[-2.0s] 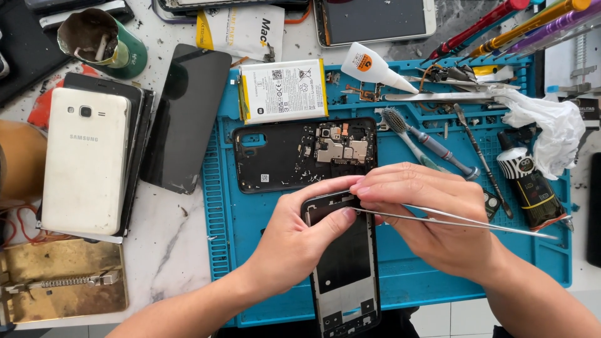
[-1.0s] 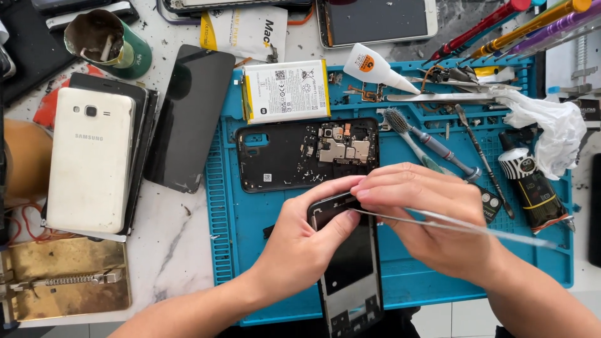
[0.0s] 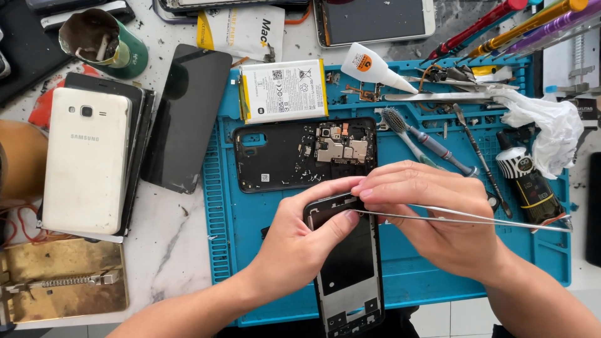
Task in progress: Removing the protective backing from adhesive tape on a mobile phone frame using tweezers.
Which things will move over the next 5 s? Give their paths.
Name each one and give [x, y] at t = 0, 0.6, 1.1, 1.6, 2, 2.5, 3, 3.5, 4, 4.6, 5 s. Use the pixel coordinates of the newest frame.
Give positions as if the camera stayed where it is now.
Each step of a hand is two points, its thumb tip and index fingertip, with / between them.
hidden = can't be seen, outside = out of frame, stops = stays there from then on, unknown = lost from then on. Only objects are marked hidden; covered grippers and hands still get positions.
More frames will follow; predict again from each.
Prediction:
black phone frame: [347, 265] [346, 264] [345, 264] [343, 263] [343, 259] [344, 261] [343, 263] [344, 260] [346, 267] [331, 256] [334, 259]
long metal tweezers: [464, 218] [463, 202] [461, 206] [452, 232] [459, 211] [457, 216] [455, 217] [473, 191] [476, 207] [481, 195] [466, 209]
left hand: [358, 211]/[367, 181] [359, 211]/[368, 181] [358, 211]/[368, 181] [355, 212]/[363, 178] [354, 209]/[365, 180] [355, 210]/[365, 180] [355, 211]/[365, 181] [355, 206]/[368, 179] [359, 212]/[375, 186] [347, 194]/[365, 187] [324, 188]/[365, 183]
right hand: [376, 207]/[366, 200] [380, 199]/[367, 195] [377, 200]/[367, 197] [368, 210]/[356, 205] [370, 205]/[360, 200] [373, 208]/[360, 201] [372, 209]/[359, 202] [379, 195]/[377, 178] [385, 209]/[384, 201] [404, 198]/[402, 187] [377, 204]/[377, 199]

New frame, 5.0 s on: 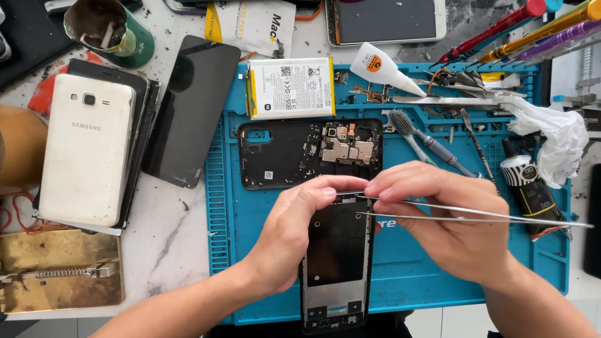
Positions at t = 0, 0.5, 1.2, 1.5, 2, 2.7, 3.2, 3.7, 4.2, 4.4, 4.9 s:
long metal tweezers: [474, 215] [460, 227] [453, 243] [470, 211] [468, 223] [463, 224] [461, 224] [461, 240] [462, 229] [462, 229] [447, 260]
left hand: [330, 188]/[370, 185] [326, 189]/[370, 189] [327, 194]/[368, 191] [329, 193]/[372, 196] [329, 194]/[372, 195] [330, 192]/[372, 195] [329, 192]/[371, 196] [335, 198]/[370, 198] [330, 196]/[369, 197] [329, 196]/[370, 197] [337, 199]/[367, 195]
right hand: [383, 207]/[383, 202] [369, 214]/[371, 207] [364, 216]/[362, 210] [375, 211]/[378, 205] [374, 221]/[376, 211] [371, 220]/[372, 211] [372, 219]/[373, 209] [369, 217]/[369, 219] [371, 220]/[371, 215] [372, 222]/[370, 216] [366, 222]/[357, 219]

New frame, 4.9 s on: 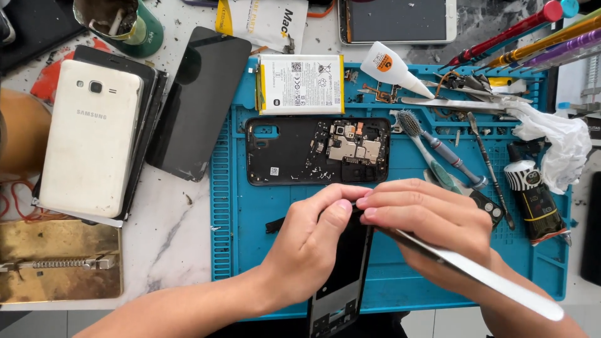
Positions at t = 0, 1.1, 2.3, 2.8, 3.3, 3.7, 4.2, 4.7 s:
long metal tweezers: [458, 263] [475, 233] [482, 246] [480, 248] [474, 257] [484, 242] [478, 256] [464, 269]
left hand: [346, 199]/[375, 196] [342, 196]/[379, 201] [344, 200]/[381, 206] [346, 200]/[380, 206] [345, 201]/[380, 204] [351, 202]/[380, 205] [346, 199]/[381, 207] [349, 203]/[378, 203]
right hand: [376, 223]/[366, 219] [383, 223]/[386, 214] [383, 226]/[381, 222] [381, 226]/[377, 222] [375, 225]/[377, 224] [384, 226]/[383, 222] [374, 229]/[379, 225] [373, 227]/[368, 224]

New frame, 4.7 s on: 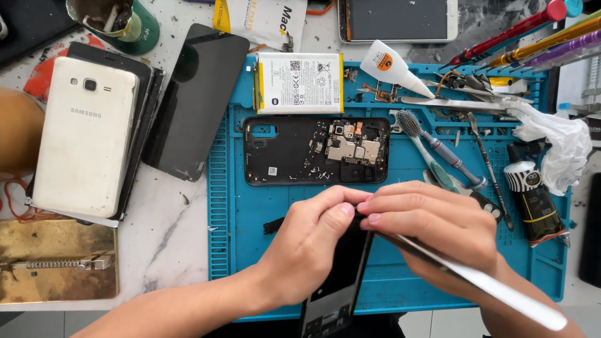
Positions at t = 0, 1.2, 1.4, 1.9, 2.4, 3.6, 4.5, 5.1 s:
long metal tweezers: [464, 272] [506, 208] [502, 207] [493, 249] [484, 262] [480, 262] [477, 265] [492, 253]
left hand: [348, 204]/[378, 203] [344, 198]/[388, 203] [344, 200]/[389, 202] [342, 199]/[385, 198] [342, 197]/[386, 198] [341, 198]/[385, 196] [340, 197]/[384, 196] [328, 189]/[383, 202]
right hand: [372, 229]/[367, 226] [429, 200]/[455, 182] [417, 207]/[449, 190] [398, 232]/[410, 222] [392, 235]/[402, 229] [386, 236]/[400, 228] [385, 236]/[397, 229] [398, 231]/[407, 225]

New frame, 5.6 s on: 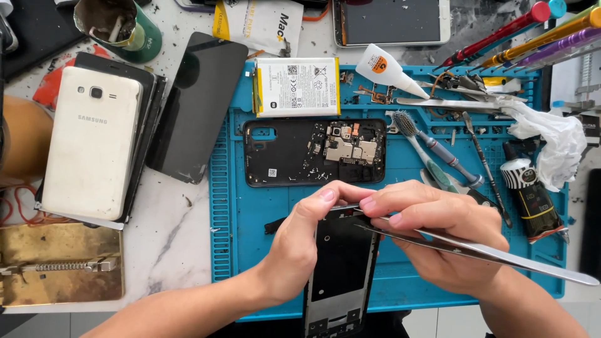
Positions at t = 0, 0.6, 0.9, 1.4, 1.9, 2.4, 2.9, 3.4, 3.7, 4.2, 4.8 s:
long metal tweezers: [475, 250] [485, 234] [479, 244] [457, 283] [486, 243] [480, 244] [473, 229] [475, 231] [469, 252] [472, 223] [466, 232]
left hand: [327, 190]/[378, 203] [331, 195]/[376, 205] [330, 193]/[376, 202] [335, 201]/[373, 199] [333, 198]/[377, 208] stops
right hand: [388, 231]/[392, 226] [394, 226]/[400, 219] [393, 228]/[393, 221] [377, 232]/[378, 230] [390, 230]/[394, 224] [388, 230]/[389, 226] [382, 222]/[387, 217] [388, 222]/[390, 218] [381, 226]/[381, 227] [385, 219]/[391, 214] [381, 221]/[384, 217]

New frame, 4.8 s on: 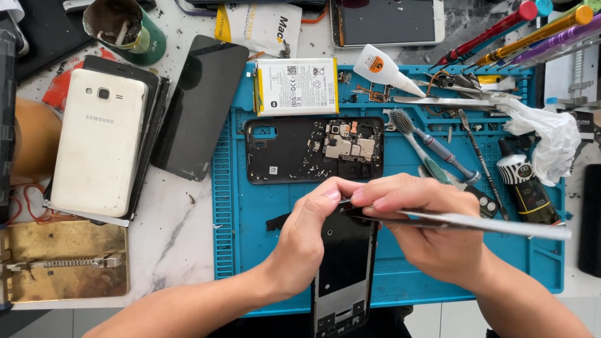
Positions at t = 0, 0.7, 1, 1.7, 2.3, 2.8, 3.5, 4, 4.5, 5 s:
long metal tweezers: [458, 222] [471, 234] [472, 235] [479, 222] [472, 227] [467, 228] [468, 227] [468, 227] [460, 249] [473, 227]
right hand: [377, 213]/[379, 209] [386, 221]/[384, 215] [381, 220]/[380, 216] [387, 216]/[386, 213] [384, 220]/[382, 214] [379, 217]/[377, 216] [378, 217]/[376, 214] [380, 217]/[377, 214] [370, 220]/[368, 222] [381, 219]/[383, 215]

